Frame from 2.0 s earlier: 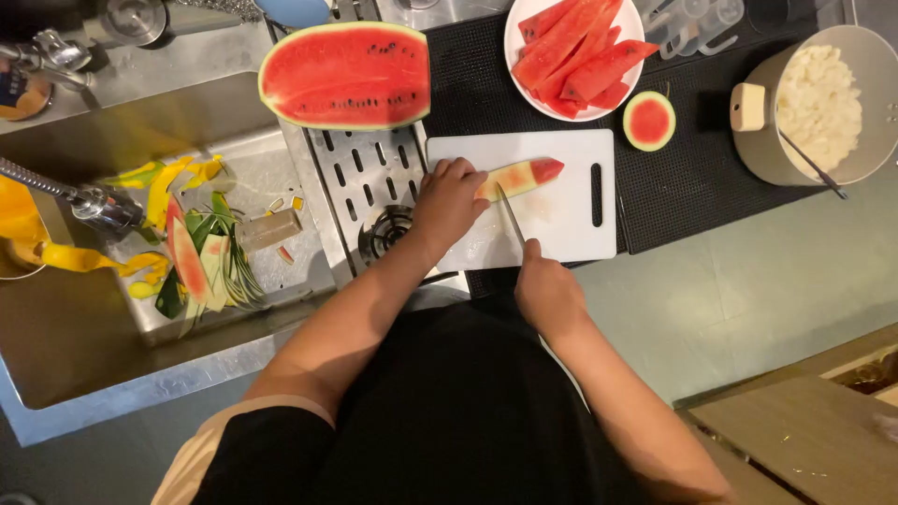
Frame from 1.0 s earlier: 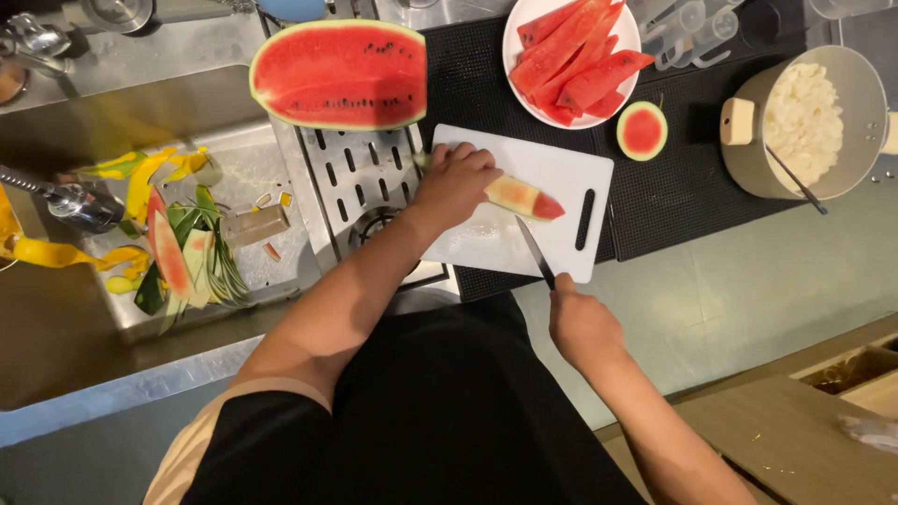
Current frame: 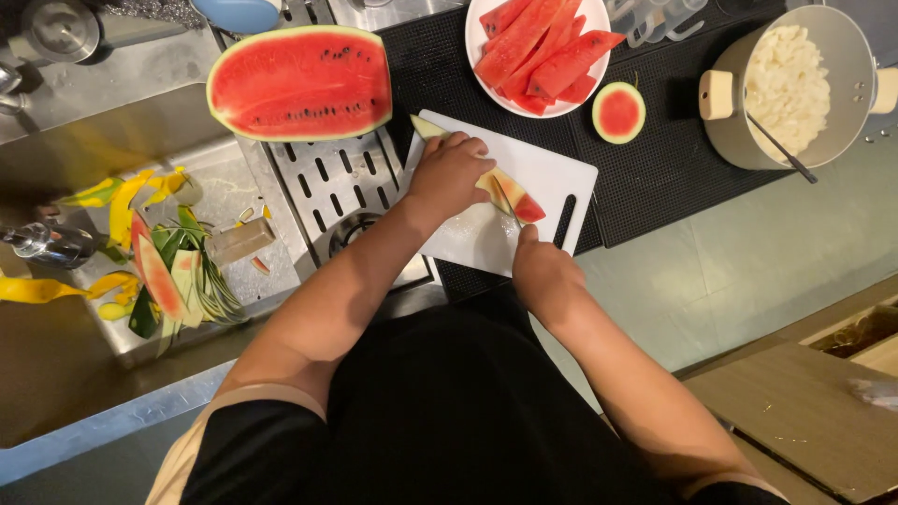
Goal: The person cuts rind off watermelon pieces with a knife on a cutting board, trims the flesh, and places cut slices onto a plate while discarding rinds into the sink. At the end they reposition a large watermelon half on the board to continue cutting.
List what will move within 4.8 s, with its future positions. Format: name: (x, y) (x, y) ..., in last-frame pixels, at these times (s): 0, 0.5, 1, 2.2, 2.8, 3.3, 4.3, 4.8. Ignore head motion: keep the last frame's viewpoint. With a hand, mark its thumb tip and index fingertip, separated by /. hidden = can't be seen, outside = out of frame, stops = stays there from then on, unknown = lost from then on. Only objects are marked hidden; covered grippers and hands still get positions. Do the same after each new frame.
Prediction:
kitchen knife with black handle: (515, 215) (511, 207) (547, 283) (590, 265) (585, 263) (515, 189) (495, 170) (494, 170)
long watermelon rind strip with red tip: (490, 178) (492, 172) (500, 178) (482, 168) (503, 173) (498, 167) (495, 157) (493, 156)
left hand: (485, 200)/(493, 169) (486, 195)/(490, 170) (493, 189)/(494, 189) (330, 233)/(320, 221) (452, 119)/(453, 108) (457, 110)/(461, 98) (456, 113)/(459, 104) (454, 113)/(459, 105)
right hand: (530, 258)/(533, 247) (523, 256)/(529, 237) (558, 321)/(566, 319) (584, 289)/(597, 294) (583, 290)/(591, 295) (531, 222)/(540, 218) (516, 194)/(526, 193) (524, 200)/(523, 189)

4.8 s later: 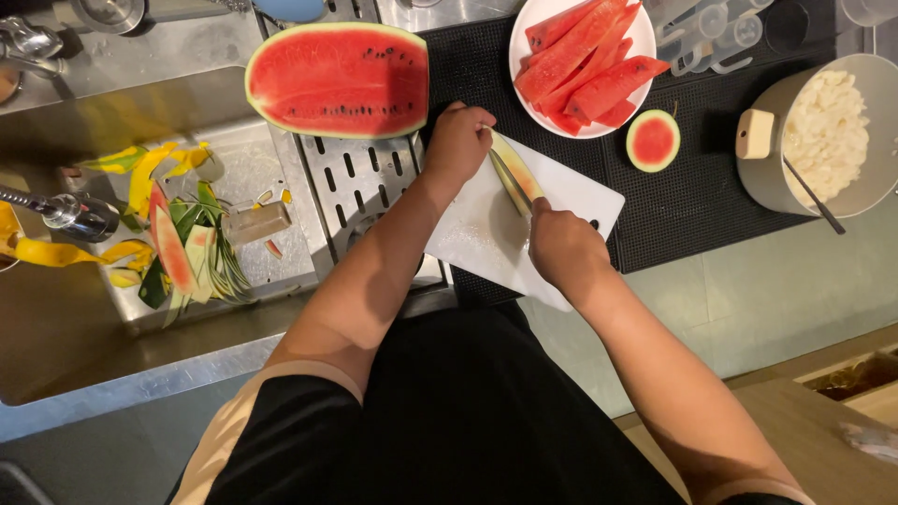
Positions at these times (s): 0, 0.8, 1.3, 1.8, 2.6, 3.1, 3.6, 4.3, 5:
kitchen knife with black handle: (519, 195) (518, 194) (515, 194) (515, 194) (632, 242) (631, 236) (617, 248) (610, 283) (611, 297)
long watermelon rind strip with red tip: (519, 177) (518, 174) (517, 178) (517, 178) (522, 197) (518, 212) (510, 216) (511, 223) (535, 212)
left hand: (485, 129)/(491, 121) (483, 129)/(491, 120) (476, 137)/(479, 140) (475, 138)/(477, 139) (468, 152)/(481, 142) (466, 176)/(468, 165) (449, 185)/(448, 175) (498, 231)/(494, 195) (542, 225)/(533, 213)
right hand: (546, 230)/(547, 217) (547, 227)/(545, 206) (545, 229)/(544, 210) (547, 230)/(545, 206) (623, 271)/(628, 259) (615, 256)/(614, 246) (601, 267)/(596, 259) (592, 306)/(592, 294) (595, 320)/(595, 308)

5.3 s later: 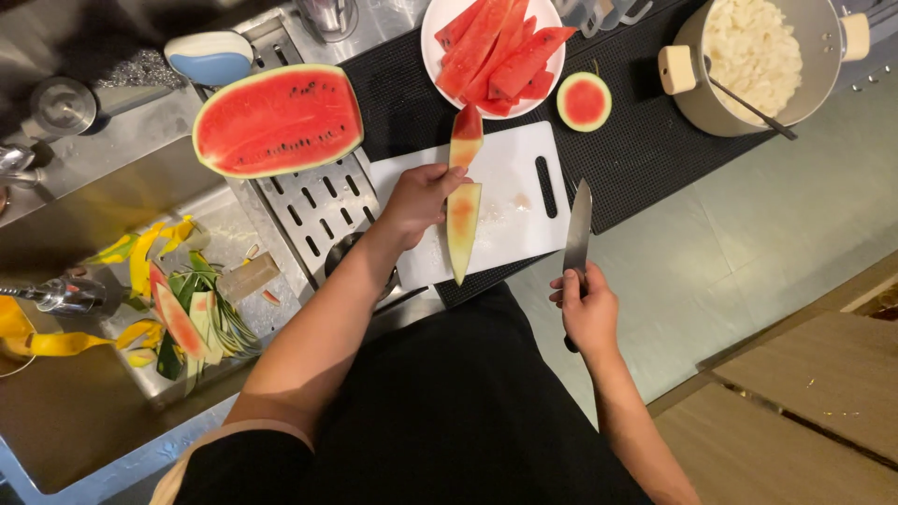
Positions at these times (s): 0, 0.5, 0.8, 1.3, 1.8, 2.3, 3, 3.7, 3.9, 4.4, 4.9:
kitchen knife with black handle: (577, 245) (554, 237) (548, 239) (546, 240) (542, 242) (545, 244) (507, 241) (468, 222) (468, 222) (463, 217) (478, 239)
long watermelon rind strip with red tip: (463, 194) (451, 193) (452, 192) (453, 190) (448, 194) (470, 186) (442, 201) stops
left hand: (463, 170)/(469, 178) (438, 175)/(452, 171) (438, 174)/(453, 169) (436, 174)/(452, 170) (438, 176)/(453, 172) (469, 190)/(466, 181) (432, 195)/(414, 193) (446, 226)/(445, 203) stops
right hand: (568, 272)/(567, 260) (549, 265)/(549, 251) (544, 267)/(544, 259) (543, 269)/(544, 258) (541, 271)/(541, 259) (544, 273)/(545, 265) (513, 270)/(519, 258) (491, 257)/(492, 247) (493, 257)/(492, 246) (488, 251)/(488, 246) (508, 278)/(508, 273)

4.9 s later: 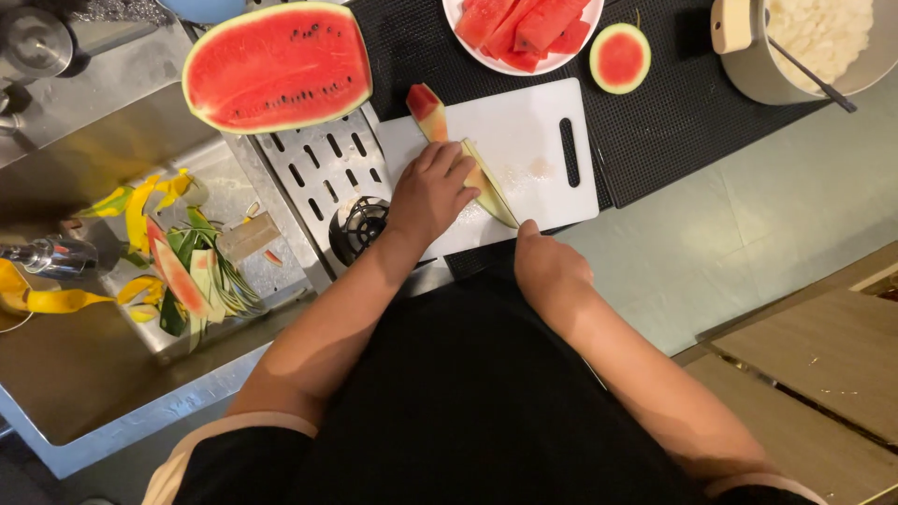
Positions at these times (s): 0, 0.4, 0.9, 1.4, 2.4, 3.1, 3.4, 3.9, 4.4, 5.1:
kitchen knife with black handle: (505, 208) (511, 214) (507, 199) (492, 183) (516, 224) (490, 187) (488, 188) (488, 193) (511, 224) (488, 195)
right hand: (536, 253)/(536, 247) (548, 275)/(550, 260) (534, 248)/(534, 234) (516, 225)/(518, 216) (555, 287)/(553, 269) (515, 233)/(517, 220) (516, 229)/(516, 221) (513, 230)/(513, 222) (547, 281)/(546, 265) (515, 237)/(516, 227)

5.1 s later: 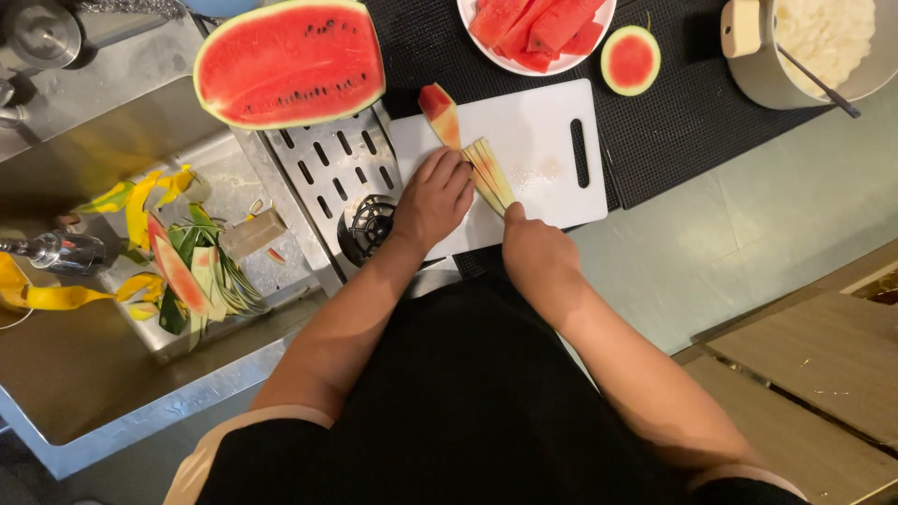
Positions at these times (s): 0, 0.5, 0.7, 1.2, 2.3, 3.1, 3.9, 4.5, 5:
kitchen knife with black handle: (495, 196) (495, 197) (494, 199) (512, 226) (617, 263) (539, 224) (519, 222) stops
long watermelon rind strip with red tip: (473, 156) (473, 155) (473, 156) (470, 155) (469, 175) (497, 166) stops
left hand: (472, 184)/(469, 167) (471, 183)/(467, 167) (471, 183)/(467, 167) (471, 182)/(467, 167) (490, 162)/(437, 87) (492, 200)/(497, 172) (503, 203)/(506, 180) stops
right hand: (522, 237)/(523, 228) (522, 236)/(522, 229) (521, 238)/(521, 230) (547, 276)/(546, 267) (615, 295)/(626, 305) (547, 264)/(549, 248) (530, 275)/(541, 237) (536, 279)/(540, 241) (535, 272)/(543, 247)

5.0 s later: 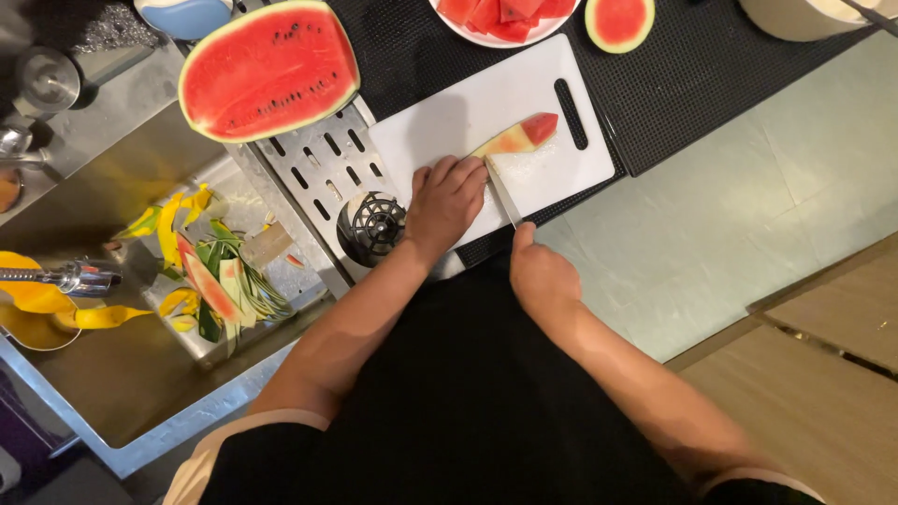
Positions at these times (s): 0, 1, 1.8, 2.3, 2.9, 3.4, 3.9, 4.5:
kitchen knife with black handle: (507, 203) (512, 208) (514, 205) (512, 201) (480, 217) (392, 235) (588, 122) (539, 67)
long watermelon rind strip with red tip: (483, 153) (479, 152) (478, 154) (480, 156) (460, 160) (463, 163) (463, 163) (455, 153)
left hand: (481, 188)/(484, 168) (477, 193)/(482, 176) (477, 191)/(482, 174) (476, 192)/(481, 174) (435, 200)/(381, 170) (179, 305)/(170, 320) (428, 225)/(400, 196) (416, 192)/(406, 184)
right hand: (527, 255)/(534, 229) (535, 252)/(540, 240) (542, 256)/(545, 244) (534, 250)/(538, 241) (503, 247)/(519, 234) (428, 255)/(428, 231) (583, 164)/(603, 148) (507, 112)/(513, 87)

